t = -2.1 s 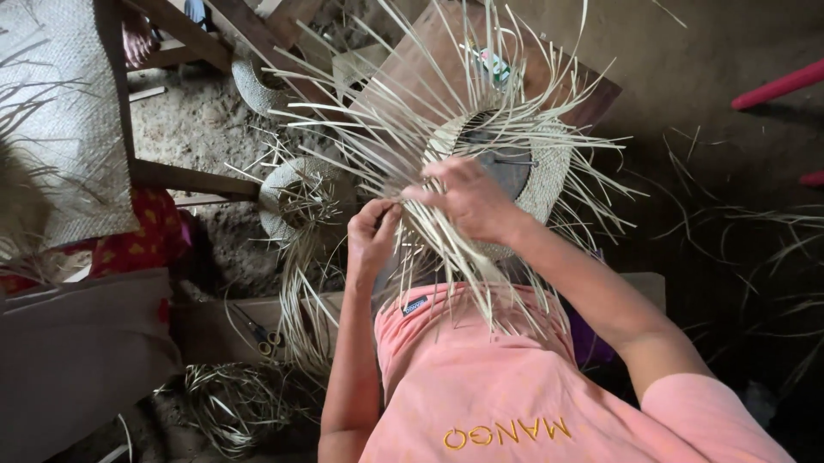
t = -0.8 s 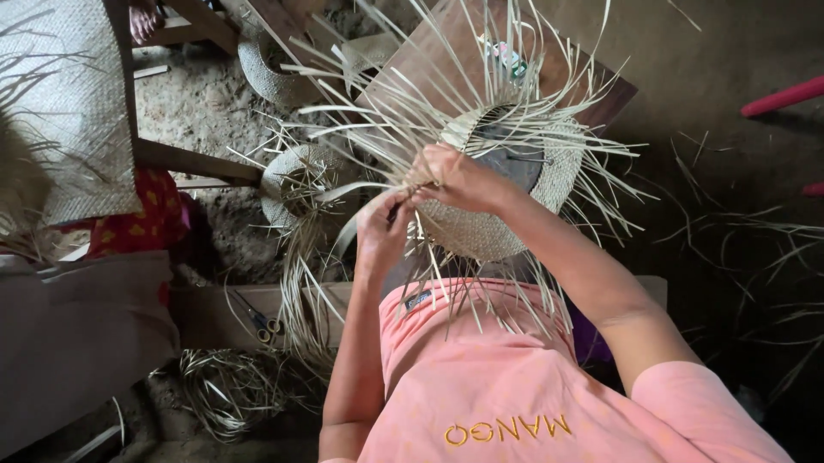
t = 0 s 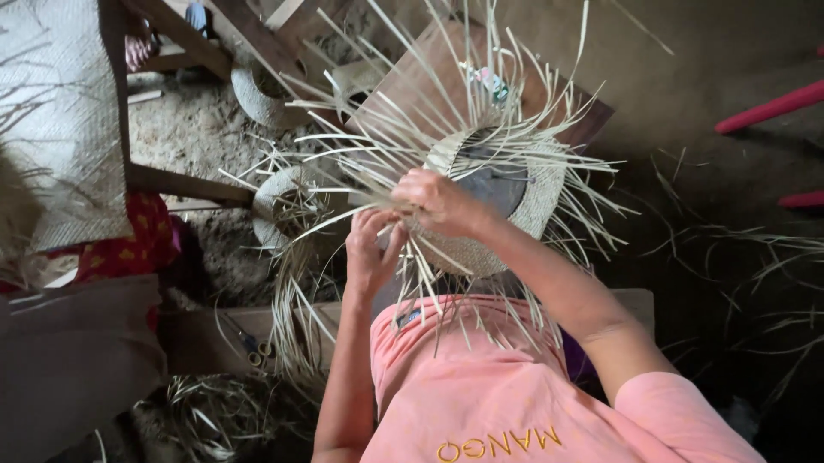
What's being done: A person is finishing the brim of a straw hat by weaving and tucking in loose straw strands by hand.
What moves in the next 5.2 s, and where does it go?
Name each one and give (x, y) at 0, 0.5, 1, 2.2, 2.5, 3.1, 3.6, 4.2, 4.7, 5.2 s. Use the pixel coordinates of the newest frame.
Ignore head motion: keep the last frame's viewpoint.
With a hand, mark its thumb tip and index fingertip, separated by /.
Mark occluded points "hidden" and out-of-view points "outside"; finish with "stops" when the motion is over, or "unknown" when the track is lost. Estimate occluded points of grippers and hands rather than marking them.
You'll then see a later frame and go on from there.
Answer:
left hand: (402, 221)/(397, 221) (400, 221)/(403, 212) (404, 216)/(405, 207) (409, 212)/(412, 221) (419, 208)/(417, 219) (421, 197)/(418, 216) (415, 204)/(413, 220) (415, 204)/(418, 209) stops
right hand: (410, 215)/(404, 212) (407, 211)/(397, 212) (412, 220)/(409, 216) (420, 226)/(423, 214) (417, 199)/(416, 196) (464, 195)/(411, 235) (439, 223)/(432, 238) (423, 225)/(424, 218) (434, 228)/(437, 225) (410, 195)/(405, 193)

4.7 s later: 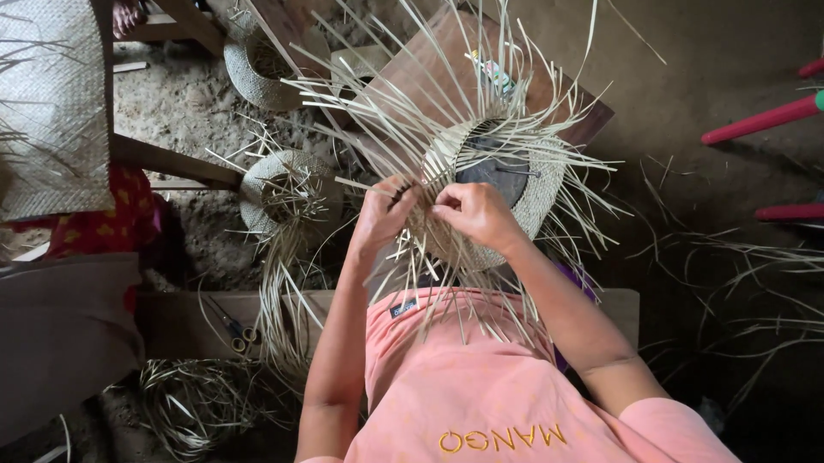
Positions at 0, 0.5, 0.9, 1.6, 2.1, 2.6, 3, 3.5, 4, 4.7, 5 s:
left hand: (416, 192)/(422, 196) (417, 196)/(421, 194) (419, 196)/(412, 211) (422, 194)/(425, 195) (423, 190)/(427, 189) (421, 189)/(427, 188) (425, 189)/(430, 187) (424, 190)/(432, 197) (425, 187)/(432, 193) (428, 185)/(428, 194) (428, 196)/(430, 187)
right hand: (436, 217)/(439, 214) (416, 181)/(411, 178) (417, 183)/(417, 172) (440, 206)/(447, 206) (442, 208)/(445, 205) (438, 204)/(439, 201) (429, 186)/(426, 190) (450, 182)/(453, 171) (434, 180)/(430, 174) (437, 183)/(432, 187) (418, 167)/(420, 166)

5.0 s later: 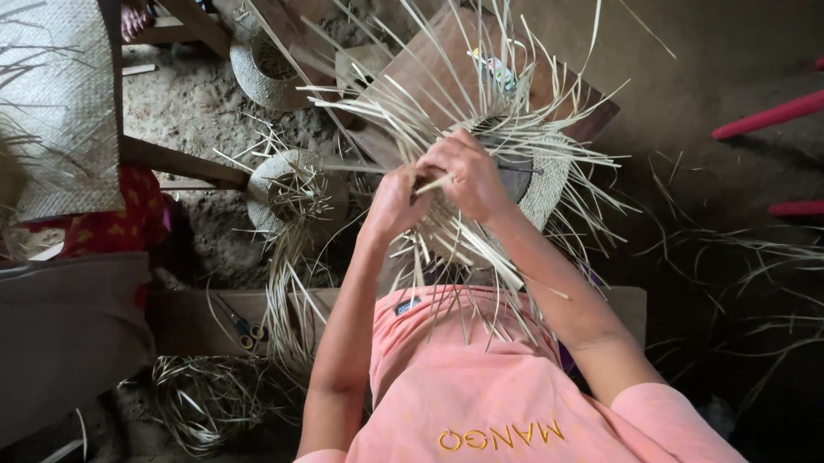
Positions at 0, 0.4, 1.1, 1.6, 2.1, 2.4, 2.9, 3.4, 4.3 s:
left hand: (432, 196)/(433, 187) (432, 185)/(433, 189) (438, 190)/(436, 195) (433, 182)/(430, 190) (447, 184)/(443, 195) (445, 184)/(442, 195) (448, 175)/(440, 185) (449, 178)/(450, 179) (460, 167)/(459, 168)
right hand: (422, 167)/(423, 167) (431, 180)/(435, 175) (436, 167)/(434, 165) (434, 171)/(438, 165) (446, 189)/(449, 171) (447, 168)/(444, 170) (450, 177)/(456, 177) (447, 159)/(452, 158) (447, 156)/(454, 155)

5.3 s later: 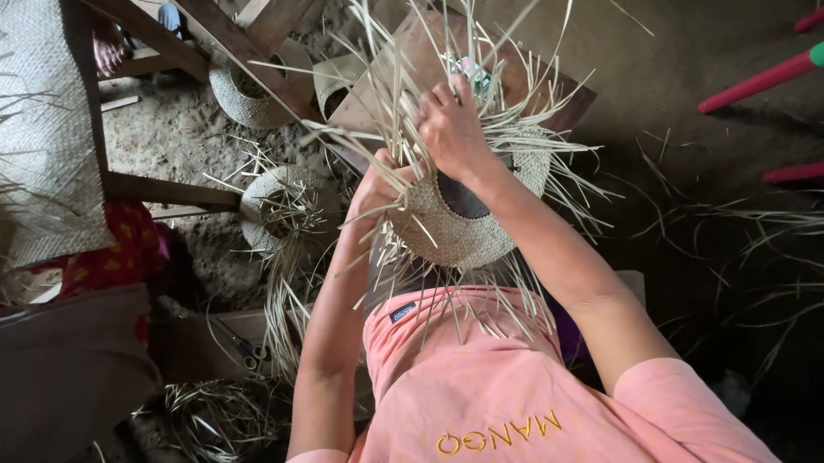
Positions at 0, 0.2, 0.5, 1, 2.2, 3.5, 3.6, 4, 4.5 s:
left hand: (426, 167)/(405, 182) (431, 164)/(427, 172) (418, 165)/(409, 180) (423, 191)/(417, 190) (427, 187)/(416, 192) (428, 199)/(418, 215) (432, 202)/(424, 214) (434, 205)/(423, 215) (430, 204)/(423, 203)
right hand: (423, 128)/(427, 130) (425, 127)/(426, 118) (415, 163)/(426, 165) (405, 290)/(405, 270) (458, 255)/(438, 267) (507, 177)/(507, 181) (494, 203)/(495, 208) (431, 316)/(443, 311) (650, 198)/(673, 193)

